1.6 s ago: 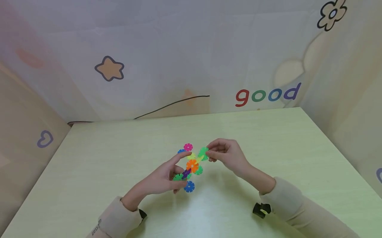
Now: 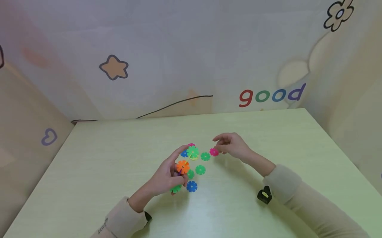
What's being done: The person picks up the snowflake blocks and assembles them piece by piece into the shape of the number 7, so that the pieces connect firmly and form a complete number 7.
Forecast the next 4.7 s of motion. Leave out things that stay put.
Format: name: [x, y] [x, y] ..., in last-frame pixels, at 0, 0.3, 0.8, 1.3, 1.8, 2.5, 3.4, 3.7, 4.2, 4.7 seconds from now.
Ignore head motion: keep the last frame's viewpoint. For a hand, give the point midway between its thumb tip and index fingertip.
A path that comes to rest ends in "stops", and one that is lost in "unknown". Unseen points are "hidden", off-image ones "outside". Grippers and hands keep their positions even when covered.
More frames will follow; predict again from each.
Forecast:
magenta snowflake block: [214, 152] [214, 152] [214, 152] [215, 153] [216, 152] [213, 151] [206, 150] [204, 151] stops
right hand: [214, 142] [214, 145] [214, 146] [215, 149] [216, 148] [215, 149] [208, 150] [206, 151] stops

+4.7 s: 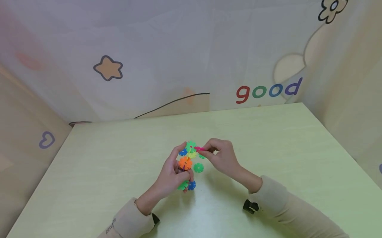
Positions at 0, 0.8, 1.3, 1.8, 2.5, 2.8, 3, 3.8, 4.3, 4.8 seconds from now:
multicolored snowflake block assembly: [185, 163] [188, 166] [190, 171] [185, 169] [183, 169] stops
magenta snowflake block: [199, 149] [199, 151] [198, 152] [194, 151] [191, 150] stops
left hand: [192, 155] [192, 149] [195, 151] [191, 150] [188, 150] stops

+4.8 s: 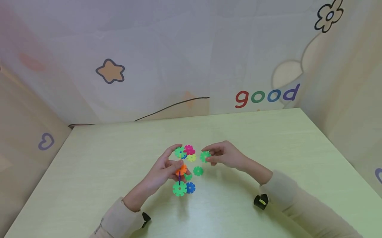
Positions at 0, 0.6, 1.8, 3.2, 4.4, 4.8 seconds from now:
multicolored snowflake block assembly: [181, 171] [183, 172] [184, 174] [165, 170] [158, 171] [159, 171]
magenta snowflake block: [189, 152] [191, 153] [191, 153] [174, 149] [166, 151] [168, 151]
light green snowflake block: [205, 157] [205, 153] [201, 150] [183, 149] [176, 151] [177, 150]
left hand: [186, 151] [188, 152] [188, 152] [172, 149] [165, 150] [166, 150]
right hand: [205, 153] [204, 150] [200, 149] [202, 156] [202, 167] [203, 164]

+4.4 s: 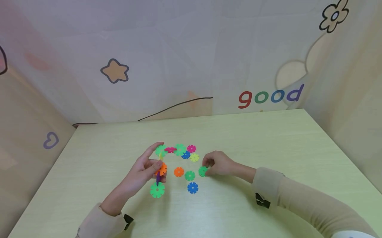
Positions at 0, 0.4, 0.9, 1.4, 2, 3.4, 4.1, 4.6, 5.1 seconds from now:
multicolored snowflake block assembly: [162, 170] [163, 170] [165, 171] [168, 171] [172, 174] [172, 183] [172, 184] [168, 184] [163, 184]
magenta snowflake block: [170, 150] [171, 150] [173, 151] [177, 152] [181, 154] [177, 163] [177, 164] [175, 164] [172, 164]
light green snowflake block: [180, 150] [181, 150] [183, 151] [186, 153] [190, 156] [188, 163] [188, 164] [185, 164] [182, 164]
green snowflake block: [203, 171] [204, 170] [209, 166] [208, 160] [205, 154] [198, 162] [196, 163] [195, 163] [191, 163]
left hand: [168, 150] [169, 150] [171, 151] [174, 152] [178, 154] [188, 160] [188, 162] [186, 161] [183, 161]
right hand: [205, 167] [206, 164] [211, 161] [211, 157] [208, 154] [200, 162] [198, 164] [198, 163] [200, 150]

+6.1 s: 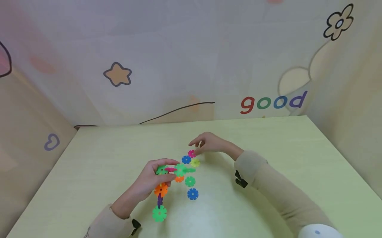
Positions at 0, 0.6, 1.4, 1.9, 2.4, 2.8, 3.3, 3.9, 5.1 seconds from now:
multicolored snowflake block assembly: [161, 190] [160, 189] [163, 188] [161, 187] [161, 185] [162, 185] [163, 183] stops
magenta snowflake block: [171, 170] [170, 170] [172, 168] [170, 167] [170, 165] [171, 165] stops
green snowflake block: [190, 171] [189, 170] [190, 169] [189, 167] [188, 165] [189, 165] [189, 162] stops
pink snowflake block: [192, 153] [192, 153] [195, 153] [198, 151] [200, 151] [203, 153] [204, 156] [205, 160] [203, 162]
right hand: [193, 147] [194, 150] [197, 152] [196, 149] [198, 150] [201, 151] [202, 154] [203, 158] [200, 160]

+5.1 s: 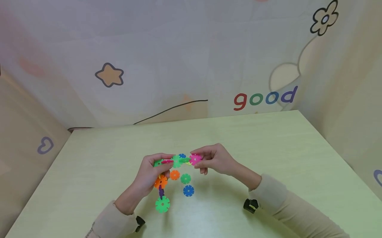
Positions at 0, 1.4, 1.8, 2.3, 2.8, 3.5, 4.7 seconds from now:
multicolored snowflake block assembly: [161, 181] [161, 182] [159, 184] [159, 183] [159, 184] [156, 181] [145, 182]
magenta snowflake block: [168, 161] [168, 162] [166, 163] [165, 162] [165, 163] [162, 160] [150, 161]
light green snowflake block: [177, 161] [177, 161] [175, 163] [174, 162] [174, 163] [171, 161] [161, 161]
green snowflake block: [186, 160] [186, 160] [184, 161] [183, 161] [183, 161] [180, 161] [169, 160]
pink snowflake block: [196, 159] [196, 159] [194, 160] [193, 160] [193, 160] [190, 161] [179, 160]
left hand: [178, 158] [179, 159] [179, 160] [179, 160] [179, 161] [176, 158] [164, 158]
right hand: [194, 157] [194, 157] [193, 159] [193, 159] [192, 160] [190, 160] [193, 150]

